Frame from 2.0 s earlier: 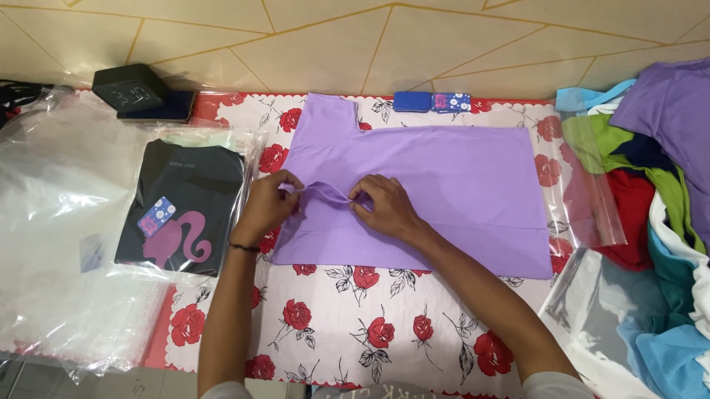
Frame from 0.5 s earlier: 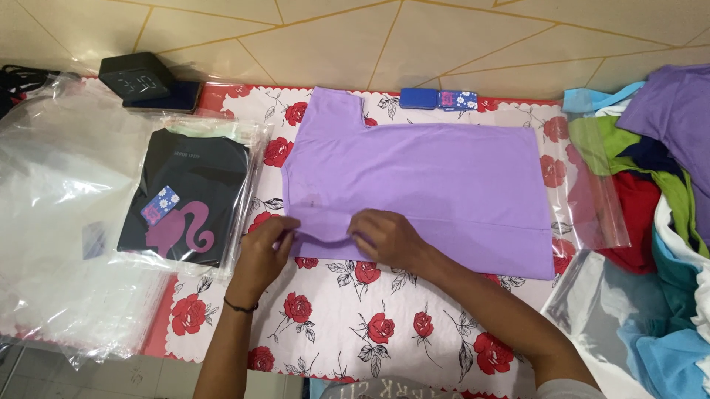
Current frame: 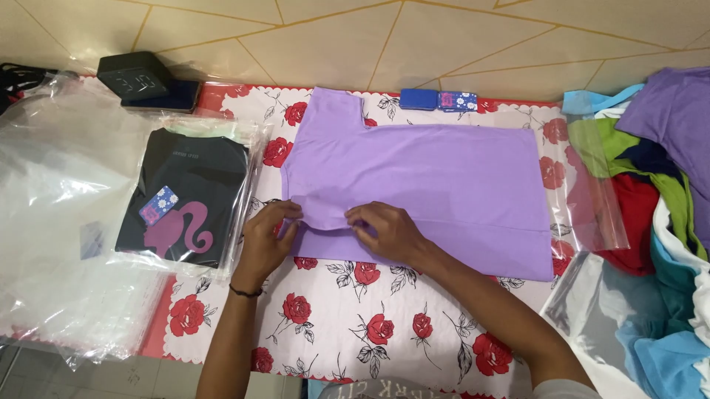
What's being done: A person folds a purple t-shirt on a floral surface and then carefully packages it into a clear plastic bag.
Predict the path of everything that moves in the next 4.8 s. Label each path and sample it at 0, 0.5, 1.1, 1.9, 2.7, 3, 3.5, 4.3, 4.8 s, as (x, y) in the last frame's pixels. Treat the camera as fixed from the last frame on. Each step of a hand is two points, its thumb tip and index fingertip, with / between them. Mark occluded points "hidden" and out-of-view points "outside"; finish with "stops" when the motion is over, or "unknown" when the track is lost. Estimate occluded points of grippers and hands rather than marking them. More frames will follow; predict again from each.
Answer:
purple t-shirt with colorful cartoon lettering: (417, 195) (417, 196) (418, 195) (417, 195) (416, 194) (416, 195) (416, 195) (418, 197) (416, 212)
left hand: (296, 221)/(301, 218) (291, 252)/(297, 251) (302, 259)/(300, 254) (339, 243)/(320, 202) (340, 244)/(321, 204) (341, 217)/(320, 179) (340, 118)/(345, 96) (336, 116)/(338, 107) (320, 188)/(329, 177)
right hand: (354, 227)/(352, 222) (351, 247)/(358, 249) (355, 259)/(356, 257) (371, 268)/(362, 226) (477, 255)/(480, 214) (489, 230)/(500, 191) (502, 150)/(503, 127) (515, 146)/(513, 138) (520, 196)/(515, 189)

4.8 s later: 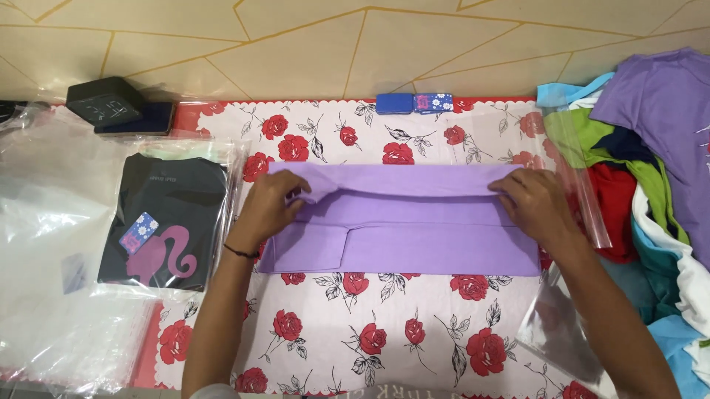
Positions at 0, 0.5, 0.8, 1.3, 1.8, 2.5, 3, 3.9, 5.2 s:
left hand: (301, 202)/(309, 190) (299, 223)/(304, 215) (310, 231)/(311, 212) (322, 192)/(310, 161) (334, 236)/(320, 197) (317, 234)/(319, 229) (350, 201)/(348, 174) (283, 192)/(270, 193) (354, 200)/(345, 169)
right hand: (501, 193)/(495, 187) (503, 203)/(492, 204) (501, 211)/(496, 201) (454, 198)/(459, 169) (446, 217)/(439, 196) (474, 208)/(469, 205) (464, 203)/(471, 205) (465, 202)/(472, 204) (381, 208)/(379, 176)

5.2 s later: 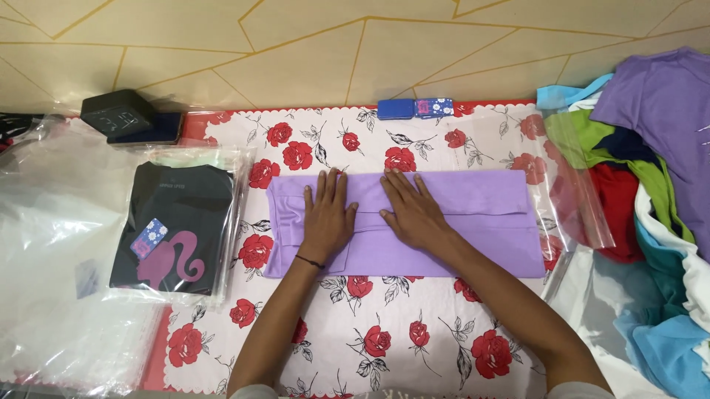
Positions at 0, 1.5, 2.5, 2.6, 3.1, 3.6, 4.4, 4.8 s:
left hand: (356, 204)/(346, 174) (326, 198)/(306, 173) (386, 200)/(381, 173) (381, 199)/(377, 173) (312, 200)/(308, 174) (281, 228)/(278, 203) (281, 242)/(282, 240) (273, 230)/(278, 227)
right hand: (383, 212)/(381, 180) (433, 207)/(434, 171) (389, 205)/(389, 172) (393, 208)/(396, 171) (452, 196)/(464, 163) (417, 211)/(429, 171) (333, 233)/(337, 234) (334, 230)/(333, 226)

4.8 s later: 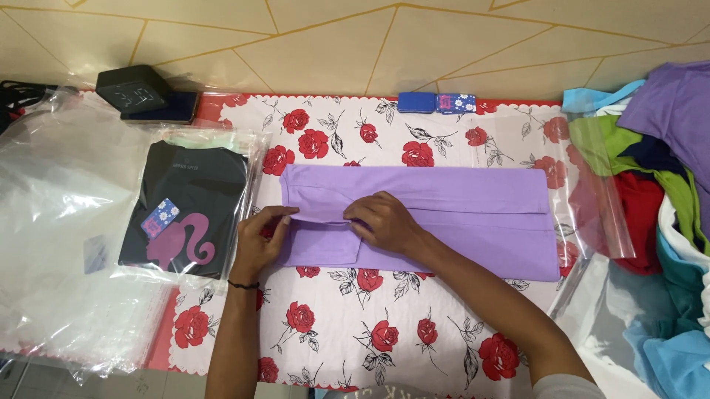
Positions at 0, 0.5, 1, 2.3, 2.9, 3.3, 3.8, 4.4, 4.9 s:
left hand: (288, 218)/(293, 215) (290, 190)/(289, 187) (296, 173)/(292, 180) (347, 205)/(335, 174) (349, 204)/(334, 172) (352, 207)/(349, 177) (351, 208)/(360, 187) stops
right hand: (349, 222)/(348, 218) (348, 190)/(347, 182) (352, 181)/(355, 158) (427, 219)/(430, 182) (501, 204)/(522, 173) (415, 235)/(425, 190) (367, 242)/(364, 203) (442, 232)/(446, 193) (498, 231)/(512, 194)

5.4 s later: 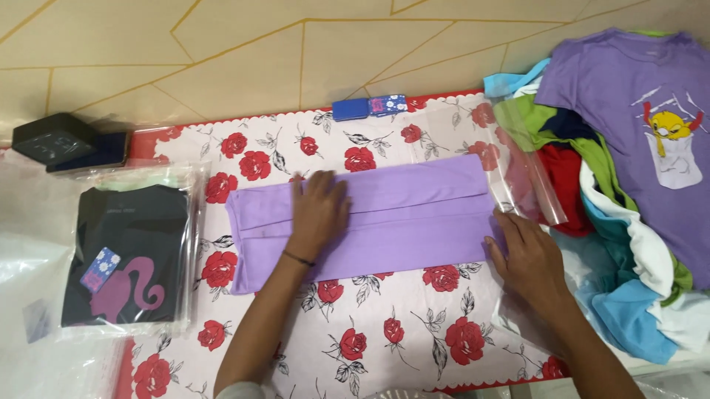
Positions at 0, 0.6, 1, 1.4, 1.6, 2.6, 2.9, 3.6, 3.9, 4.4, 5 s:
purple t-shirt with colorful cartoon lettering: (366, 222) (365, 226) (368, 225) (368, 224) (368, 225) (370, 223) (369, 222) (331, 223) (313, 223) (300, 227) (297, 230)
left hand: (349, 202)/(347, 188) (435, 168)/(430, 156) (444, 161)/(442, 159) (473, 165)/(472, 155) (473, 165)/(474, 157) (477, 178)/(483, 176) (465, 184)/(470, 176) (368, 186)/(378, 175) (313, 192)/(323, 180) (256, 205)/(268, 195) (233, 211)/(246, 205)
right hand: (485, 240)/(494, 214) (501, 255)/(507, 240) (504, 253)/(513, 240) (500, 245)/(513, 242) (500, 246)/(511, 244) (499, 226)/(503, 219) (482, 231)/(484, 229) (395, 229)/(401, 226) (339, 231)/(345, 226) (273, 241)/(282, 235) (237, 257)/(247, 252)

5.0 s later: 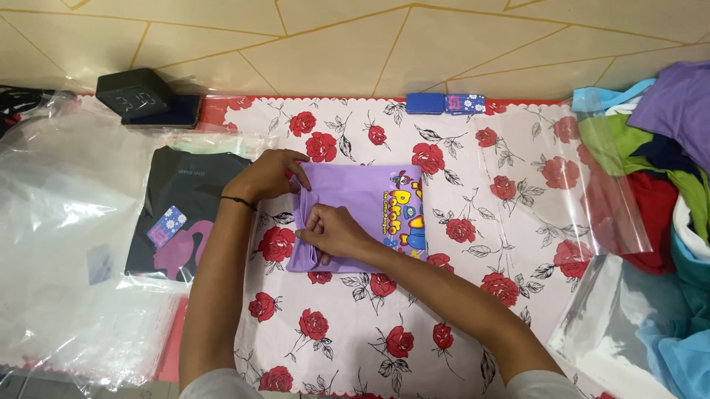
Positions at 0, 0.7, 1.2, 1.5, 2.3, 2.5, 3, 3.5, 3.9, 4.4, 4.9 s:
purple t-shirt with colorful cartoon lettering: (358, 218) (355, 217) (358, 219) (380, 220) (431, 222) stops
left hand: (297, 189)/(309, 185) (317, 189)/(321, 171) (332, 207)/(327, 181) (350, 210)/(344, 183) (435, 227)/(437, 190) (431, 217)/(422, 181) (406, 215)/(376, 182) (432, 221)/(422, 180) (444, 206)/(431, 172) (393, 200)/(375, 169) (377, 193)/(356, 172)
right hand: (300, 237)/(309, 233) (374, 225)/(372, 209) (413, 201)/(423, 214) (437, 201)/(445, 212) (444, 216)/(445, 188) (440, 218)/(441, 189) (449, 228)/(463, 188) (465, 210)/(468, 179) (453, 210)/(455, 180) (455, 213)/(466, 178) (487, 193)/(492, 172)

